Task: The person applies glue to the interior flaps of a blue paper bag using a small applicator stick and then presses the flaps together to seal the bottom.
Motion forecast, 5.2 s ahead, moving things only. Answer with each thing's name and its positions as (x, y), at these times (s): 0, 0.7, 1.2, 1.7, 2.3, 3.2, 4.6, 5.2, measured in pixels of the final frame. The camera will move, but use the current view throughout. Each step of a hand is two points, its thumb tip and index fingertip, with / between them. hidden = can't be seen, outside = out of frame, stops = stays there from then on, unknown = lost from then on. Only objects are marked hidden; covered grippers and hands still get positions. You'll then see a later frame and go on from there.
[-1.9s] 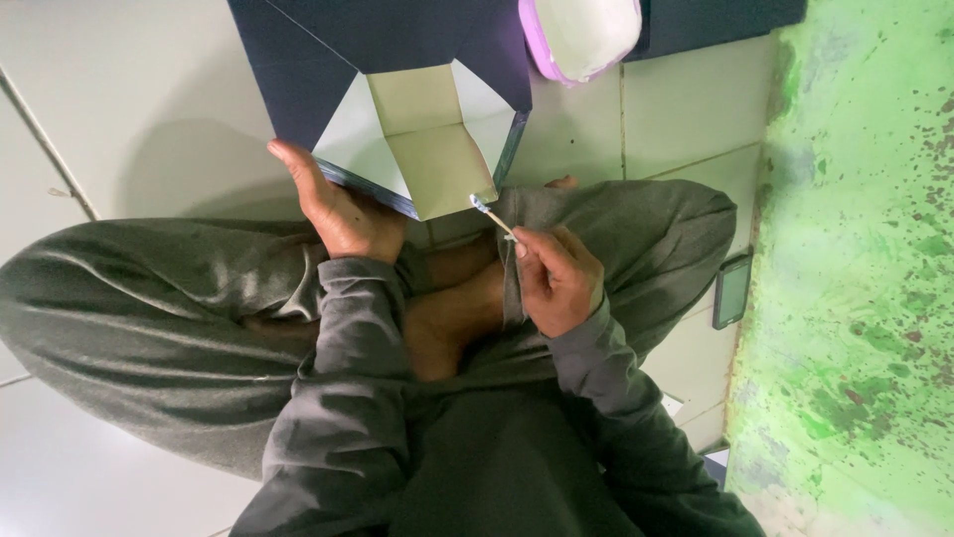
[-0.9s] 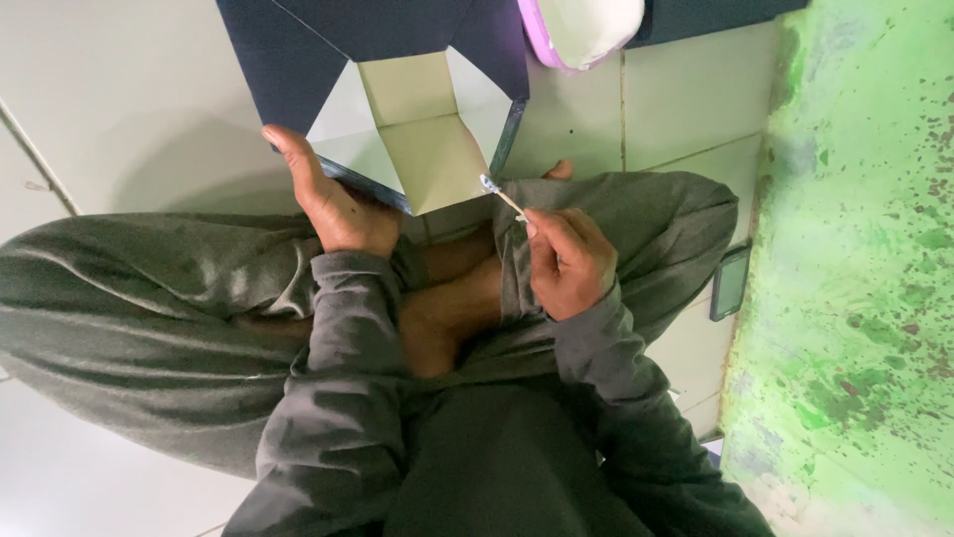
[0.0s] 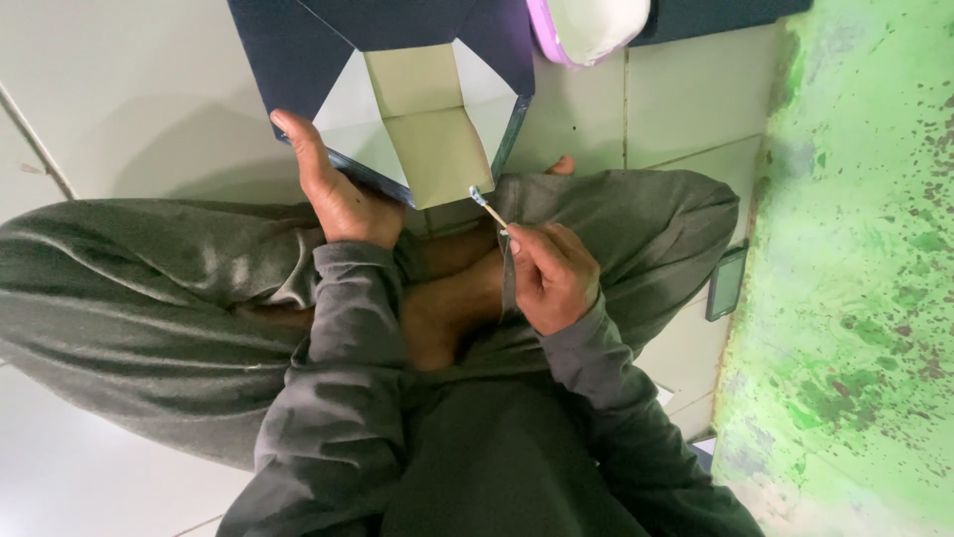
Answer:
small blue-tipped glue applicator stick: (490, 210) (469, 212) (457, 215) (484, 201) (443, 222) (464, 211) (476, 204) (441, 219)
left hand: (259, 99)/(345, 70) (270, 103)/(331, 73) (274, 99)/(327, 73) (265, 90)/(330, 69) (270, 104)/(327, 72) (277, 117)/(312, 102) (277, 116)/(348, 78) (277, 118)/(314, 87)
right hand: (520, 235)/(508, 216) (500, 243)/(485, 222) (499, 238)/(477, 218) (522, 229)/(500, 207) (478, 248)/(455, 232) (496, 242)/(481, 230) (512, 233)/(496, 221) (478, 246)/(460, 239)

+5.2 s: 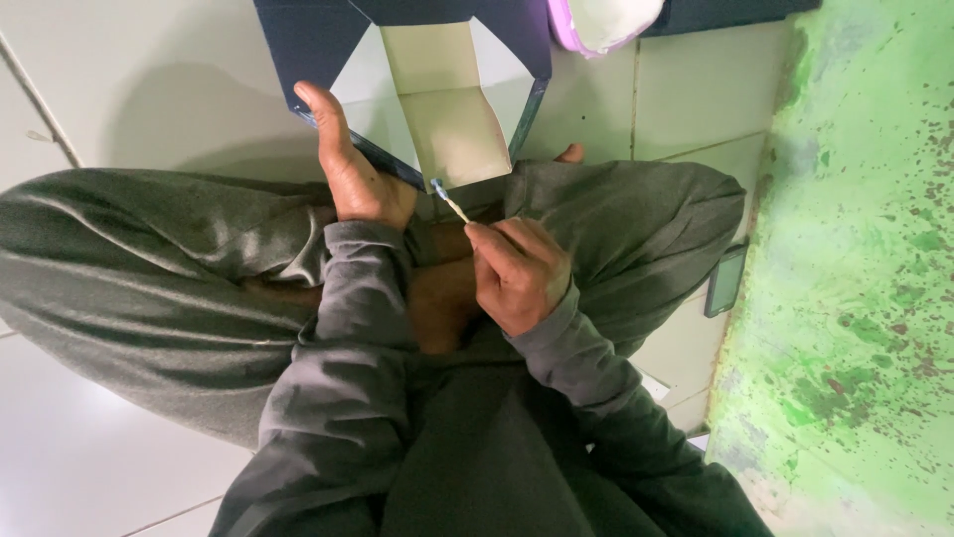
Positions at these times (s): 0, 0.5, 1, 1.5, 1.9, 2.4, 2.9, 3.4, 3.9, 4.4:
navy POLO paper bag with open bottom flaps: (417, 33) (418, 34) (421, 31) (420, 31) (423, 32) (424, 30) (426, 30) (430, 26) stops
small blue-tipped glue applicator stick: (452, 204) (449, 204) (497, 186) (467, 204) (443, 208) (485, 187) (494, 194) (440, 206) (496, 187) (498, 195)
left hand: (295, 91)/(328, 66) (298, 90)/(362, 55) (300, 90)/(344, 58) (298, 87)/(362, 51) (302, 90)/(368, 54) (305, 89)/(333, 61) (303, 89)/(363, 50) (308, 85)/(357, 56) (317, 72)/(363, 55) (318, 75)/(369, 57)
right hand: (488, 233)/(471, 224) (480, 234)/(465, 221) (526, 222)/(512, 208) (498, 238)/(479, 228) (473, 240)/(459, 229) (511, 222)/(499, 211) (513, 230)/(504, 219) (469, 238)/(453, 226) (517, 221)/(505, 203) (515, 228)/(503, 211)

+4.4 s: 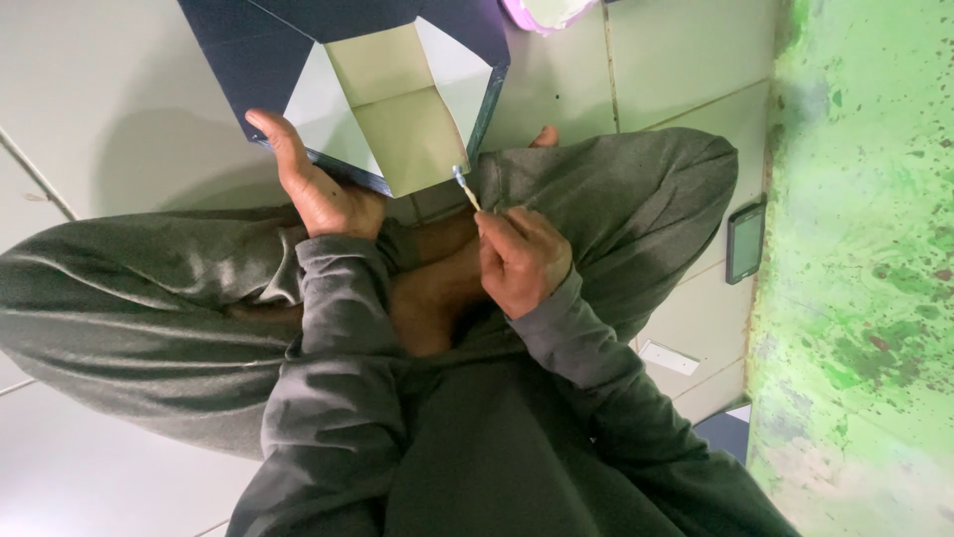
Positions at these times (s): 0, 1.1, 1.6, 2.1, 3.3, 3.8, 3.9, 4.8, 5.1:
navy POLO paper bag with open bottom flaps: (358, 36) (359, 11) outside outside outside outside outside outside outside
small blue-tipped glue applicator stick: (468, 191) (484, 173) outside outside stops
left hand: (251, 105)/(312, 76) (249, 113)/(301, 83) (300, 164)/(336, 173) (188, 175)/(185, 163) (241, 106)/(218, 104) (249, 108)/(229, 109) (246, 108)/(229, 107) (252, 110)/(234, 110) (254, 110)/(237, 110)
right hand: (490, 223)/(475, 207) (510, 204)/(505, 184) outside (639, 33)/(654, 74) (489, 57)/(488, 66) (489, 71)/(482, 80) (486, 84)/(484, 88) (486, 70)/(492, 68) (480, 79)/(488, 74)

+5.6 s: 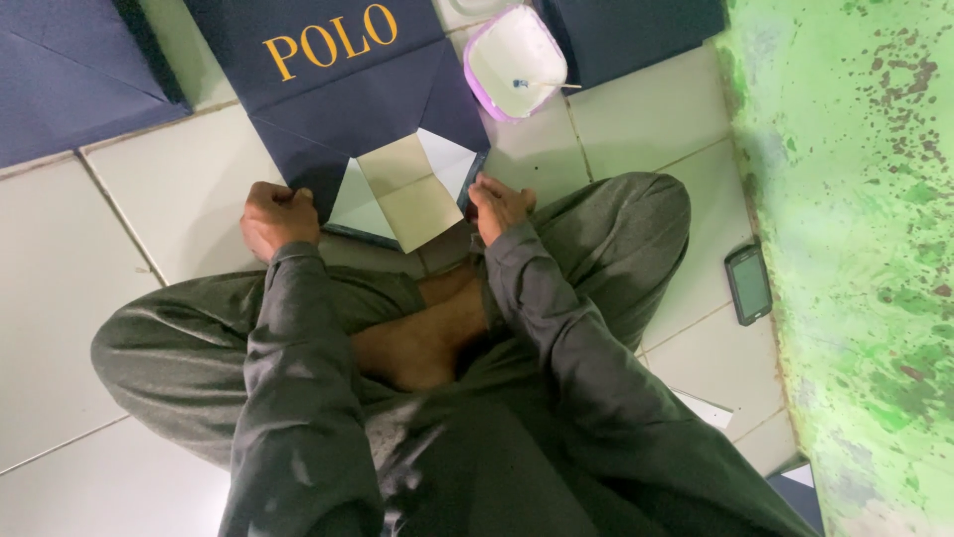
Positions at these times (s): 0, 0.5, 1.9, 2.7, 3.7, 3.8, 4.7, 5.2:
right hand: (476, 187)/(488, 180) (470, 221)/(473, 209) (384, 218)/(380, 220) (362, 207)/(357, 199) (399, 195)/(393, 187) (408, 171)/(413, 157) (379, 195)/(387, 175) (386, 219)/(372, 207)

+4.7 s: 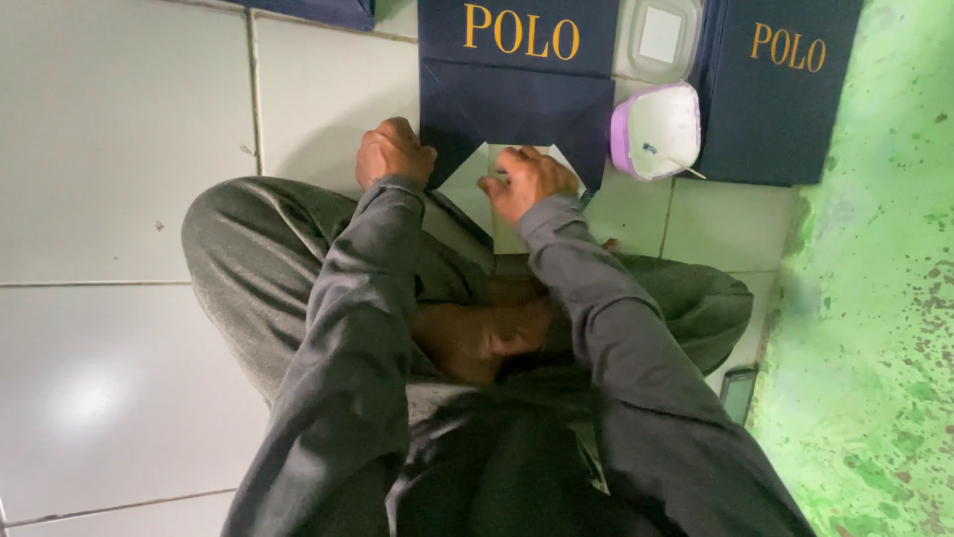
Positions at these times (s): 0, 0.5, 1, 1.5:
left hand: (425, 153)/(415, 148) (424, 154)/(414, 149) (407, 151)/(402, 146) (451, 229)/(465, 139)
right hand: (486, 186)/(502, 172) (475, 209)/(470, 193) (642, 201)/(648, 199) (591, 215)/(595, 179)

